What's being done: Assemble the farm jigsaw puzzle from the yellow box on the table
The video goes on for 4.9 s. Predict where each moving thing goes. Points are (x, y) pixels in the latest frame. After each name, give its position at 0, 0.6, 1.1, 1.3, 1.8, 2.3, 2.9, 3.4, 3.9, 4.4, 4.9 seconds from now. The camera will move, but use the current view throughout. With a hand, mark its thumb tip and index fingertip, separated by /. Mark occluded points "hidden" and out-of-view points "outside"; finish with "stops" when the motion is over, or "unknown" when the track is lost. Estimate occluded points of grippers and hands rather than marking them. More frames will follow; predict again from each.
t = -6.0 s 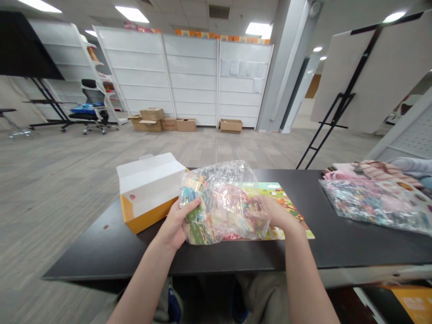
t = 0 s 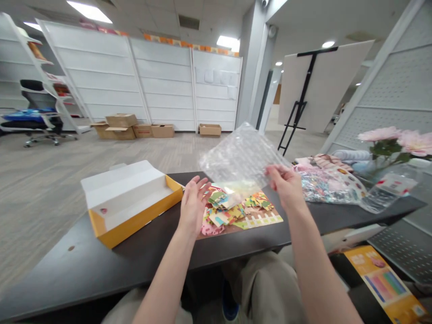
clear plastic bag: (243, 162) (313, 183) stops
handful of green and blue puzzle pieces: (220, 199) (221, 200) (222, 202) (224, 201) (224, 200) (225, 202) (200, 204) (194, 214) (193, 214) (192, 214) (187, 213)
green corner puzzle piece: hidden hidden hidden hidden hidden hidden hidden (187, 218) (185, 218) (186, 214) (221, 199)
left hand: (194, 180)/(199, 179) (219, 205)/(219, 198) (231, 206)/(224, 194) (232, 206)/(226, 195) (224, 208)/(226, 202) (230, 208)/(225, 203) (201, 209)/(199, 205) (194, 223)/(191, 212) (194, 226)/(192, 209) (193, 223)/(194, 204) (222, 211)/(222, 184)
right hand: (268, 166)/(266, 172) (344, 186)/(361, 186) (261, 168)/(261, 169) (245, 171)/(246, 174) (247, 179)/(249, 183) (247, 181)/(248, 184) (249, 181)/(250, 184) (246, 184)/(247, 187) (246, 189)/(248, 191) (247, 190)/(248, 191) (230, 198)/(229, 198)

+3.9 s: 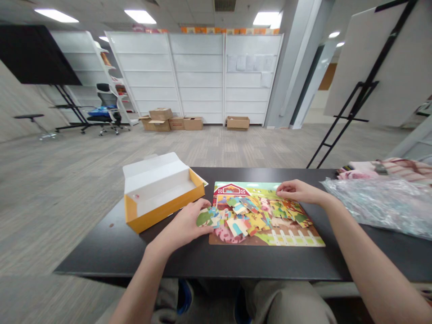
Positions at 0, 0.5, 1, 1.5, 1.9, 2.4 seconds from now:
green corner puzzle piece: (205, 218) (206, 215) (245, 204) (237, 179) (221, 186) (220, 187)
left hand: (213, 228)/(212, 209) (212, 225)/(214, 204) (244, 218)/(247, 187) (217, 192)/(219, 188) (203, 190)/(204, 188) (215, 227)/(215, 208)
right hand: (277, 196)/(278, 197) (277, 197)/(277, 197) (256, 206)/(254, 204) (238, 181)/(241, 177) (223, 186)/(224, 183) (222, 192)/(221, 184)

